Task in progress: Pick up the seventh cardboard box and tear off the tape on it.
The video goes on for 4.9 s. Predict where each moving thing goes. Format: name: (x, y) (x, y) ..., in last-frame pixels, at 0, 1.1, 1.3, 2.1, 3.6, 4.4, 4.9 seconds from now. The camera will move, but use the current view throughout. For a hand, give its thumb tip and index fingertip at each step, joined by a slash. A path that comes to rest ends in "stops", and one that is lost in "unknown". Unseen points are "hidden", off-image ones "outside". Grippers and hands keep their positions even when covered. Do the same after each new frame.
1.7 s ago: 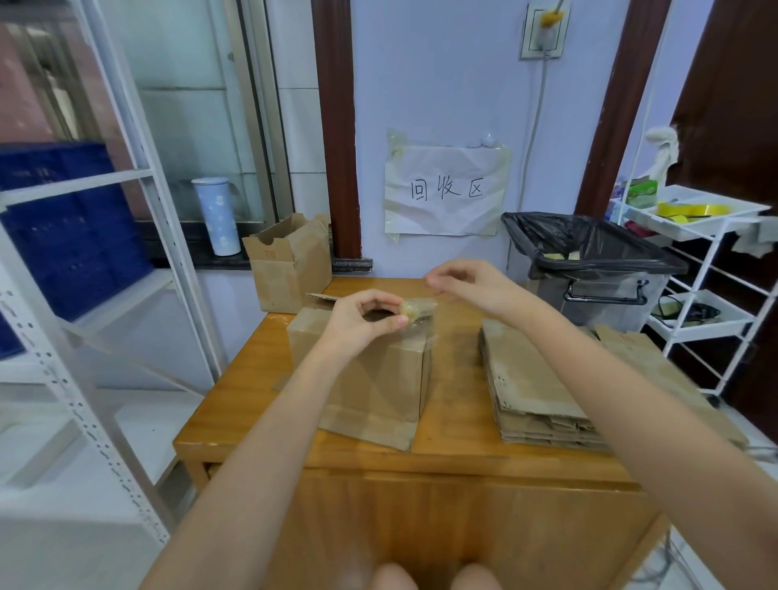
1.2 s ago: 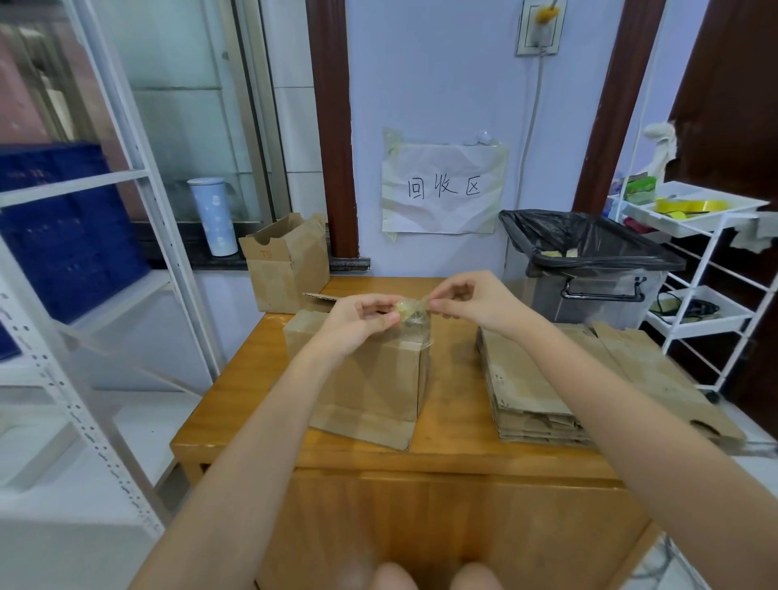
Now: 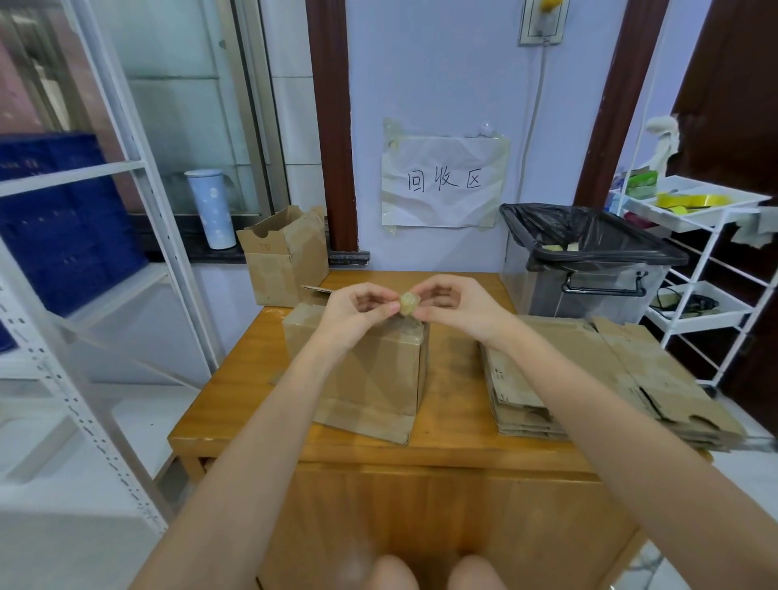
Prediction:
crumpled wad of clear tape: (408, 303) (417, 318) (418, 320) (418, 323) (426, 348) (430, 353) (428, 361)
left hand: (397, 310)/(396, 297) (414, 336)/(411, 311) (414, 338)/(408, 319) (413, 334)/(405, 316) (393, 312)/(411, 309) stops
right hand: (411, 314)/(408, 297) (419, 304)/(418, 298) (417, 306)/(409, 306) (408, 339)/(401, 310) (446, 350)/(430, 331) (429, 362)/(442, 346) (439, 359)/(433, 346)

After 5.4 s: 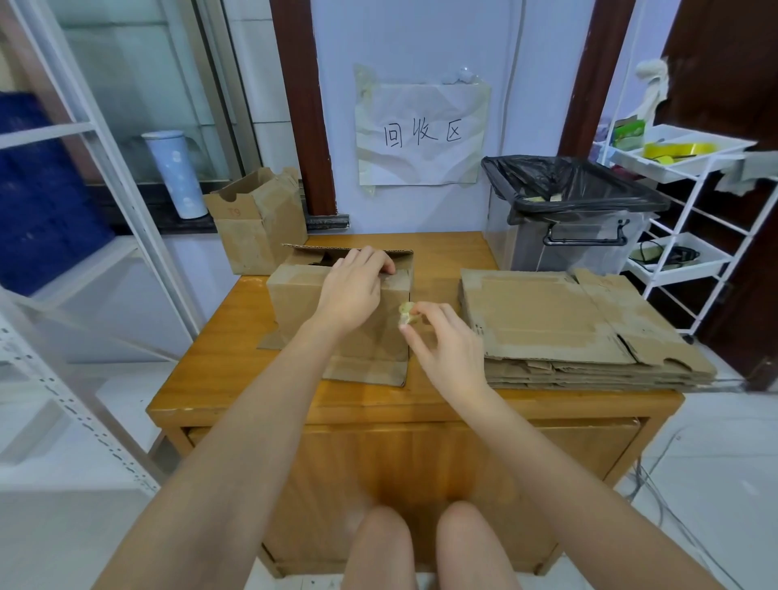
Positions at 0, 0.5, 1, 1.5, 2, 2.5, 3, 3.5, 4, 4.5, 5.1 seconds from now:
crumpled wad of clear tape: (407, 314) (408, 314) (409, 313) (402, 321) (405, 320) (403, 311) (405, 317) (402, 328) (403, 320) (401, 322) (401, 331)
right hand: (402, 323)/(409, 312) (403, 318)/(412, 317) (402, 318)/(412, 300) (409, 330)/(409, 315) (403, 313)/(411, 308) (405, 306)/(410, 304) (410, 318)/(412, 303) (418, 345)/(409, 315) (405, 323)/(414, 322) (389, 331)/(405, 319) (393, 333)/(394, 318)

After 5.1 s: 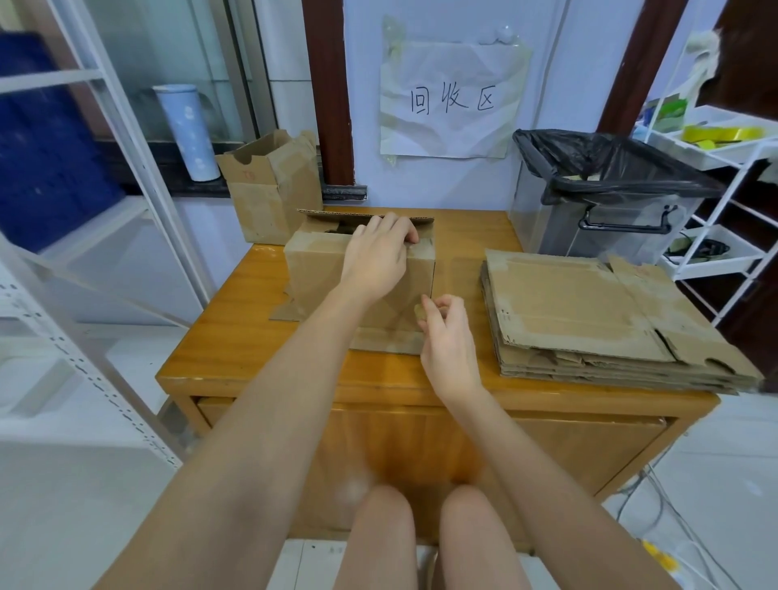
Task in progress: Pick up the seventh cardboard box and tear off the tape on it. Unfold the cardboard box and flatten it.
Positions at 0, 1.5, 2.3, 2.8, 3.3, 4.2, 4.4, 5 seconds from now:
brown cardboard box: (360, 280) (363, 282) (396, 256) (418, 234) (423, 230) (410, 237) (398, 247) (377, 279)
crumpled wad of clear tape: (422, 313) (479, 249) (567, 182) (602, 139) (567, 172) hidden hidden (575, 172)
left hand: (393, 237)/(409, 233) (401, 234)/(413, 228) (430, 219)/(434, 214) (449, 206)/(451, 207) (457, 197)/(456, 203) (454, 201)/(452, 202) (441, 207)/(441, 211) (407, 257)/(422, 228)
right hand: (414, 314)/(416, 298) (470, 266)/(479, 240) (553, 198)/(570, 179) (591, 154)/(605, 130) (571, 179)/(575, 181) (576, 147)/(561, 153) (532, 166)/(526, 174) (432, 217)/(424, 225)

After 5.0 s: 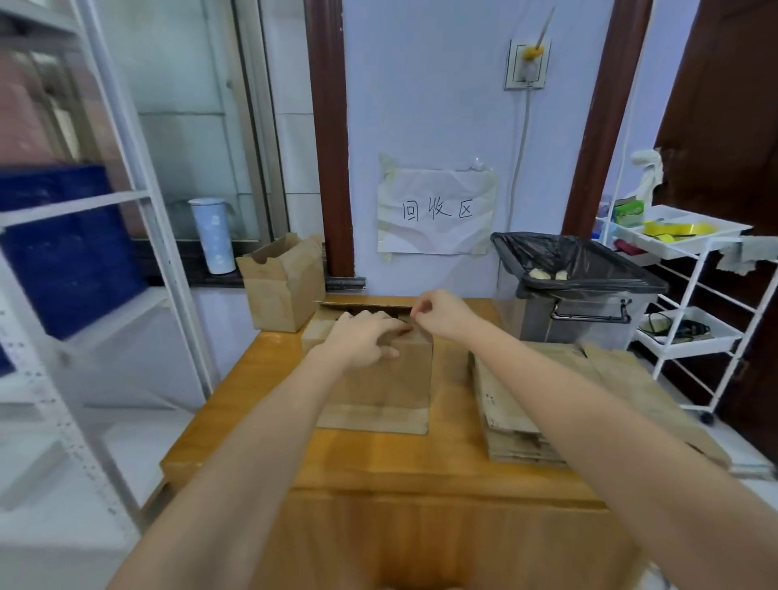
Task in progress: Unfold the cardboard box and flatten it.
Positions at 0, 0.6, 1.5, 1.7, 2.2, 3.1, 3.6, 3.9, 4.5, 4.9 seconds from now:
brown cardboard box: (371, 367) (366, 380) (360, 382) (362, 380) (361, 385) (364, 385) (361, 388) (363, 385) (364, 381) (365, 377)
left hand: (397, 348)/(411, 321) (388, 354)/(404, 324) (359, 394)/(393, 376) (368, 386)/(394, 377) (380, 395)/(395, 376) (323, 337)/(314, 329) (293, 340)/(294, 346) (291, 342)/(293, 347) (290, 341)/(290, 346) (272, 337)/(284, 346)
right hand: (418, 312)/(412, 319) (423, 315)/(408, 304) (410, 326)/(392, 302) (401, 330)/(387, 299) (389, 326)/(393, 324) (390, 340)/(397, 312) (392, 340)/(394, 315) (400, 323)/(395, 310) (448, 352)/(448, 358) (484, 318)/(447, 340)

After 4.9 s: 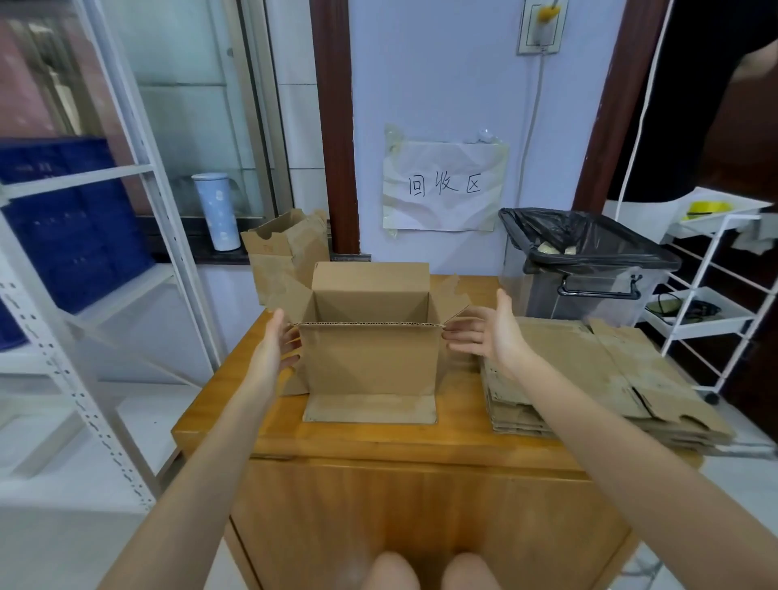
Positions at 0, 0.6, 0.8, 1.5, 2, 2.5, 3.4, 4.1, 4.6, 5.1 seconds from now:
brown cardboard box: (371, 349) (369, 334) (371, 302) (367, 350) (367, 354) (354, 360) (347, 388) (334, 388) stops
left hand: (280, 309)/(291, 318) (322, 322)/(304, 302) (315, 287)/(300, 276) (317, 321)/(310, 333) (322, 322)/(318, 305) (322, 338)/(317, 313) (342, 384)/(332, 359) (342, 375)/(324, 360) (345, 376)/(330, 355) (343, 397)/(328, 377)
right hand: (491, 291)/(453, 313) (426, 320)/(432, 297) (427, 273)/(435, 268) (423, 312)/(429, 333) (417, 319)/(420, 299) (383, 344)/(391, 317) (392, 403)/(398, 371) (357, 383)/(368, 347) (357, 369)/(373, 343) (374, 361)/(385, 353)

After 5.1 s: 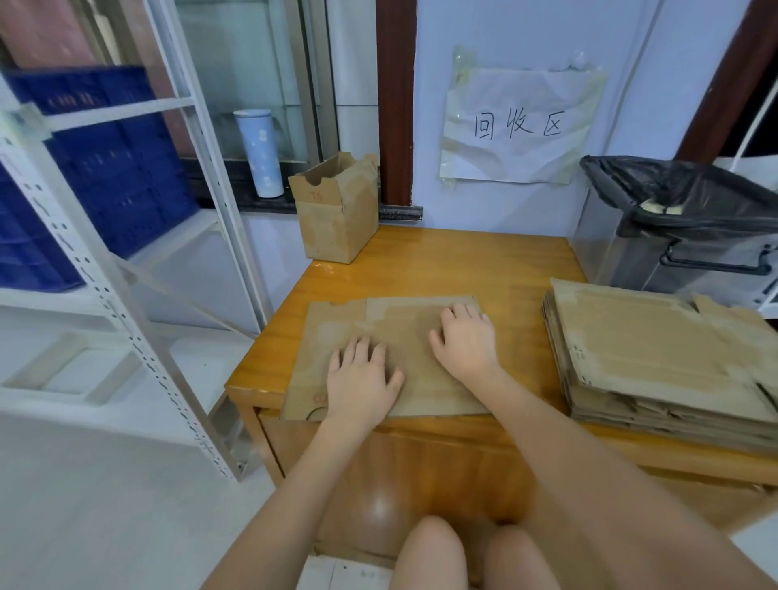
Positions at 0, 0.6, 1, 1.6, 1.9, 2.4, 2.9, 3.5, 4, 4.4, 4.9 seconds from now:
brown cardboard box: (389, 358) (383, 347) (408, 318) (548, 292) (610, 322) (613, 340) (608, 345) (650, 348) stops
left hand: (399, 364)/(382, 339) (374, 357)/(305, 341) (400, 326)/(326, 309) (587, 298)/(505, 274) (665, 325)/(577, 305) (659, 340)/(585, 315) (647, 348)/(581, 315) (520, 288)/(493, 262) (388, 280)/(367, 256) (348, 273)/(327, 250) (348, 247)/(289, 221)
right hand: (433, 326)/(444, 317) (420, 362)/(472, 341) (440, 337)/(501, 317) (637, 310)/(711, 299) (719, 342)/outside (706, 356)/(770, 351) (704, 361)/(761, 350) (598, 282)/(627, 265) (420, 281)/(440, 261) (377, 286)/(394, 273) (364, 264)/(379, 253)

